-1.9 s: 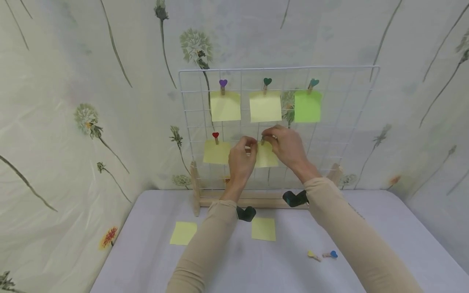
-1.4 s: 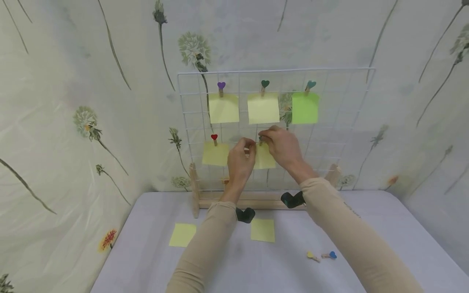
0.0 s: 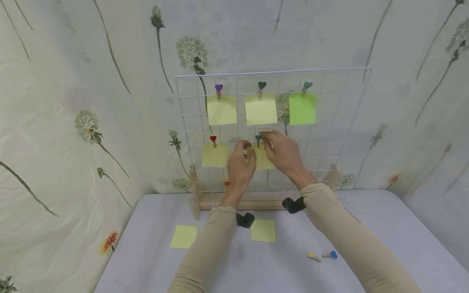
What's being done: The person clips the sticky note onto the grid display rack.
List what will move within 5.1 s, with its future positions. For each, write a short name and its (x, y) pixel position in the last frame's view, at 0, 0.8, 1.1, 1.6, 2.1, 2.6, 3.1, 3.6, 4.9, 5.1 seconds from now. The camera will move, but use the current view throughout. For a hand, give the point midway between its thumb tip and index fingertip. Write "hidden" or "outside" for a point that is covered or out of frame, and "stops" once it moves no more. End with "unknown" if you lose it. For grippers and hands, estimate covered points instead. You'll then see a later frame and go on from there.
left hand: (260, 147) (257, 150) (256, 156) (257, 166) (259, 177) (256, 188) (243, 199) (221, 208) (196, 223) (196, 223)
right hand: (269, 137) (282, 148) (289, 160) (293, 179) (294, 196) (300, 206) (310, 213) (326, 221) (345, 244) (343, 245)

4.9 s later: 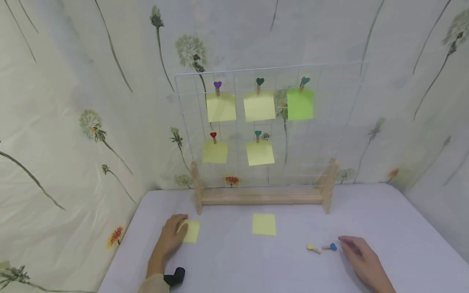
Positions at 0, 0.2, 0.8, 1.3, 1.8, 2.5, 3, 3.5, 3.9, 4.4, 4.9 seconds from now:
yellow sticky note: (189, 231) (189, 231) (189, 231) (191, 229) (192, 226) (220, 223) (225, 222) (233, 219) (240, 214) (249, 210) (256, 207)
left hand: (198, 218) (198, 218) (196, 218) (195, 219) (193, 217) (216, 214) (222, 212) (229, 208) (237, 204) (247, 200) (254, 196)

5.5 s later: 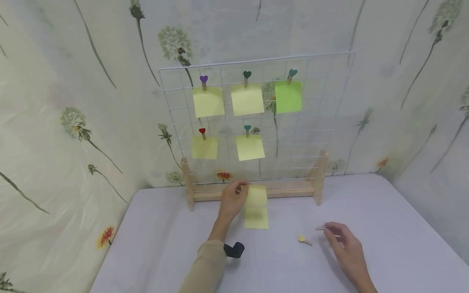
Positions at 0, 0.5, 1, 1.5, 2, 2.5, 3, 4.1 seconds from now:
yellow sticky note: (255, 197) (263, 191) (273, 184) (279, 180) (289, 174) (296, 167) (295, 161) (295, 153)
blue heart clothespin: (322, 228) (323, 224) (319, 214) (323, 200) (324, 188) (324, 177) (322, 169) (317, 156)
left hand: (257, 184) (264, 179) (273, 172) (280, 168) (288, 162) (294, 155) (293, 150) (295, 141)
right hand: (331, 223) (332, 219) (328, 210) (334, 198) (334, 186) (335, 176) (333, 169) (326, 156)

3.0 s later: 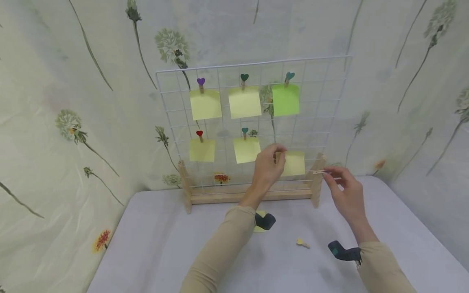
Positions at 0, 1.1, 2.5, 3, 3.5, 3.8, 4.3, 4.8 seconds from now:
yellow sticky note: (292, 164) (293, 156) (292, 149) stops
blue heart clothespin: (320, 172) (314, 159) (303, 142) (297, 133) (293, 132) (292, 133) (288, 133) (287, 133)
left hand: (291, 152) (293, 143) (290, 138) stops
right hand: (330, 172) (323, 158) (313, 139) (308, 131) (302, 131) (301, 132) (299, 132) (296, 131)

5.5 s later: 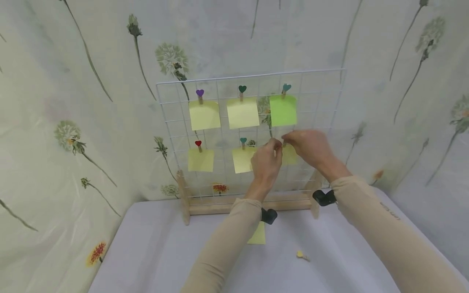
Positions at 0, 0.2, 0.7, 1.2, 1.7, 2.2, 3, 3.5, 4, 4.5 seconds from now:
left hand: (288, 146) (288, 147) (291, 149) (289, 151) (288, 153) (286, 153) (282, 158) (281, 169) (279, 171) (278, 173)
right hand: (291, 141) (290, 140) (290, 139) (291, 139) (292, 140) (293, 141) (296, 153) (299, 168) (300, 176) (303, 185)

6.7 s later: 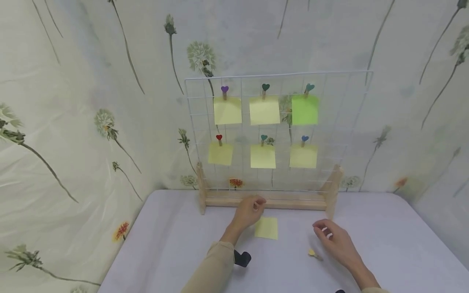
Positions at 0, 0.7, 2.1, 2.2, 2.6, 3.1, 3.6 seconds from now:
left hand: (273, 202) (267, 211) (267, 216) stops
right hand: (320, 224) (322, 234) (328, 243) (327, 244) (322, 246) (320, 249) (317, 245)

